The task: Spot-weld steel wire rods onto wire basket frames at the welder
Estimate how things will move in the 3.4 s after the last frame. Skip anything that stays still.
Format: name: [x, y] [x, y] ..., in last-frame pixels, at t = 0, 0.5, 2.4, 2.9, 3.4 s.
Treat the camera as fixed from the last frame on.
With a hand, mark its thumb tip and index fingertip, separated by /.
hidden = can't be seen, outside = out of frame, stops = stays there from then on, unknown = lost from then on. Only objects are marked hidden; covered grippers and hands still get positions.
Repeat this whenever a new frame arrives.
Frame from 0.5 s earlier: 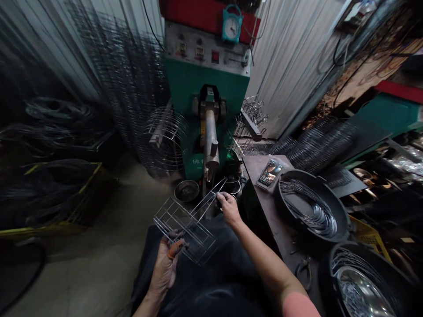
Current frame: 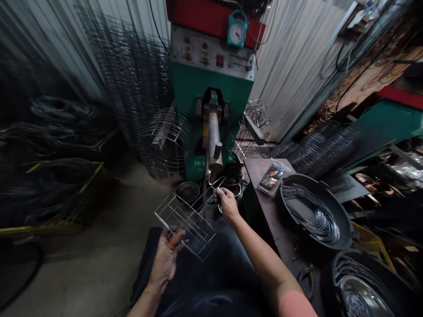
wire basket with long handle: [186, 225] [185, 221] outside hidden hidden
right hand: [217, 188]/[216, 194] [217, 201]/[215, 202] unknown

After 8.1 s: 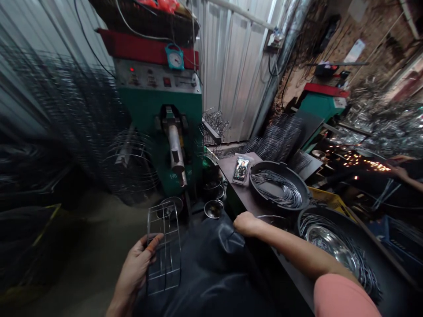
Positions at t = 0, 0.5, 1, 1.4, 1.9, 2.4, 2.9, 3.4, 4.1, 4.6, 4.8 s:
curved wire basket frame: [163, 247] [164, 231] [170, 219] [170, 213] [172, 209] [173, 207] stops
U-shaped steel wire rod: [259, 220] [228, 201] [207, 193] [202, 199] [199, 192] [198, 189] [198, 189] [197, 189] [198, 190] [200, 191] [203, 190]
left hand: [162, 239]/[161, 237] [162, 220]/[161, 220] [169, 206]/[166, 208] [168, 203]/[165, 204] [170, 200]/[165, 202] [173, 196]/[170, 198] [173, 194]/[170, 197] stops
right hand: [238, 227]/[239, 231] [233, 188]/[229, 186] [218, 188]/[215, 187] [210, 189]/[209, 189] [206, 186]/[204, 186] [207, 183]/[204, 184] [204, 183]/[201, 184] [203, 181]/[200, 182] [202, 181]/[200, 182] [209, 183]/[206, 181] [222, 188]/[218, 186]

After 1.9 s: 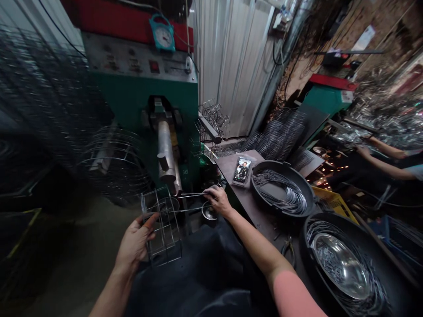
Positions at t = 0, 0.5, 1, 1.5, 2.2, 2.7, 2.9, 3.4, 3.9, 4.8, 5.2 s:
curved wire basket frame: [162, 225] [163, 223] [164, 221] [163, 220] [166, 223] [166, 222] [166, 222] [167, 221] [163, 220] [165, 213] [166, 211]
U-shaped steel wire rod: [195, 202] [194, 198] [193, 197] [192, 196] [193, 197] [196, 199] [199, 196] [197, 196] [188, 196] [189, 189] [189, 189]
left hand: [158, 217]/[154, 216] [162, 211]/[160, 210] [162, 208]/[160, 209] [162, 205]/[158, 206] [165, 204]/[159, 206] unknown
right hand: [203, 194]/[201, 194] [204, 190]/[201, 191] [200, 190]/[197, 191] [199, 188]/[196, 188] [199, 187]/[196, 188] [207, 189]/[203, 187] [221, 194]/[217, 191] [202, 200]/[203, 198] [192, 195]/[194, 196] [191, 187]/[194, 188] [191, 187]/[194, 188]

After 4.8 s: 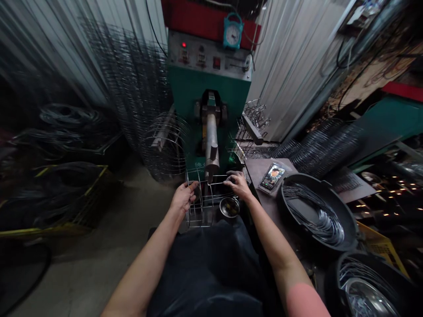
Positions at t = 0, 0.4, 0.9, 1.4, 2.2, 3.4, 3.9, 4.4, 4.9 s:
curved wire basket frame: [200, 199] [200, 198] [198, 199] [201, 211] [204, 279] [174, 255] [170, 252] [173, 247] [179, 240]
U-shaped steel wire rod: [221, 183] [221, 183] [221, 184] [231, 193] [252, 231] [223, 250] [221, 248] [216, 263] [206, 235]
left hand: [201, 182]/[195, 183] [201, 182]/[195, 182] [201, 182]/[195, 182] [203, 198]/[197, 197] [177, 302]/[178, 280] [167, 243]/[167, 239] [158, 240]/[153, 247] [158, 232]/[159, 232] [177, 236]/[175, 227]
right hand: [224, 182]/[226, 183] [224, 182]/[226, 183] [223, 181]/[226, 183] [209, 238]/[207, 229] [223, 253]/[210, 254] [257, 230]/[251, 223] [250, 236]/[244, 236] [224, 263]/[217, 256] [207, 231]/[207, 229]

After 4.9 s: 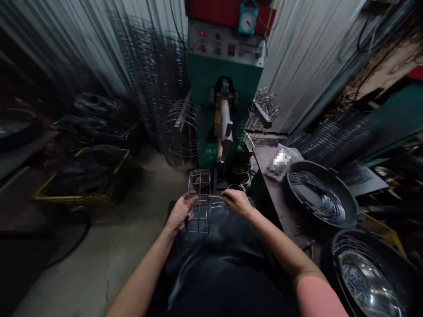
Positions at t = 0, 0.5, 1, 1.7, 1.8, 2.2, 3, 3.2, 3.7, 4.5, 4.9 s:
curved wire basket frame: [199, 203] [207, 189] [213, 180] [214, 180] [214, 181] [214, 181] [214, 179] [213, 177] stops
U-shaped steel wire rod: [220, 201] [227, 182] [232, 172] [233, 172] [233, 172] [233, 172] [234, 168] [231, 166] stops
left hand: [198, 197]/[195, 194] [205, 174]/[202, 176] [213, 167]/[209, 167] [214, 165]/[209, 168] [214, 166]/[210, 169] [213, 168]/[209, 169] [213, 165]/[208, 169] [212, 164]/[207, 167] [212, 163]/[207, 166] stops
right hand: [221, 197]/[220, 197] [225, 171]/[227, 175] [229, 164]/[231, 167] [229, 162]/[231, 166] [229, 162]/[231, 166] [231, 165]/[232, 163] [235, 169]/[238, 171] [235, 167]/[238, 169] [236, 164]/[238, 168] [236, 161]/[239, 164] [236, 164]/[238, 166]

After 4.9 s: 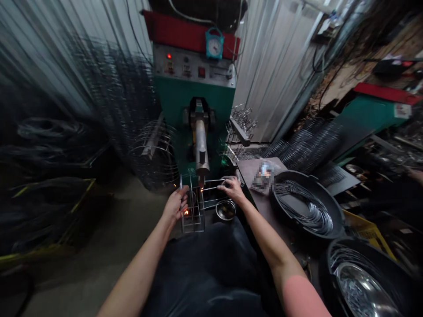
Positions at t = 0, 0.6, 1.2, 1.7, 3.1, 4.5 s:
curved wire basket frame: [192, 203] [187, 267] outside [194, 296] [201, 289] [203, 289]
U-shaped steel wire rod: [213, 188] [211, 225] [204, 184] [202, 197] [203, 188] [202, 188]
right hand: [217, 187]/[220, 188] [208, 224]/[207, 217] [220, 188]/[217, 184] [216, 200]/[212, 198] [214, 191]/[210, 190] [212, 190]/[212, 192]

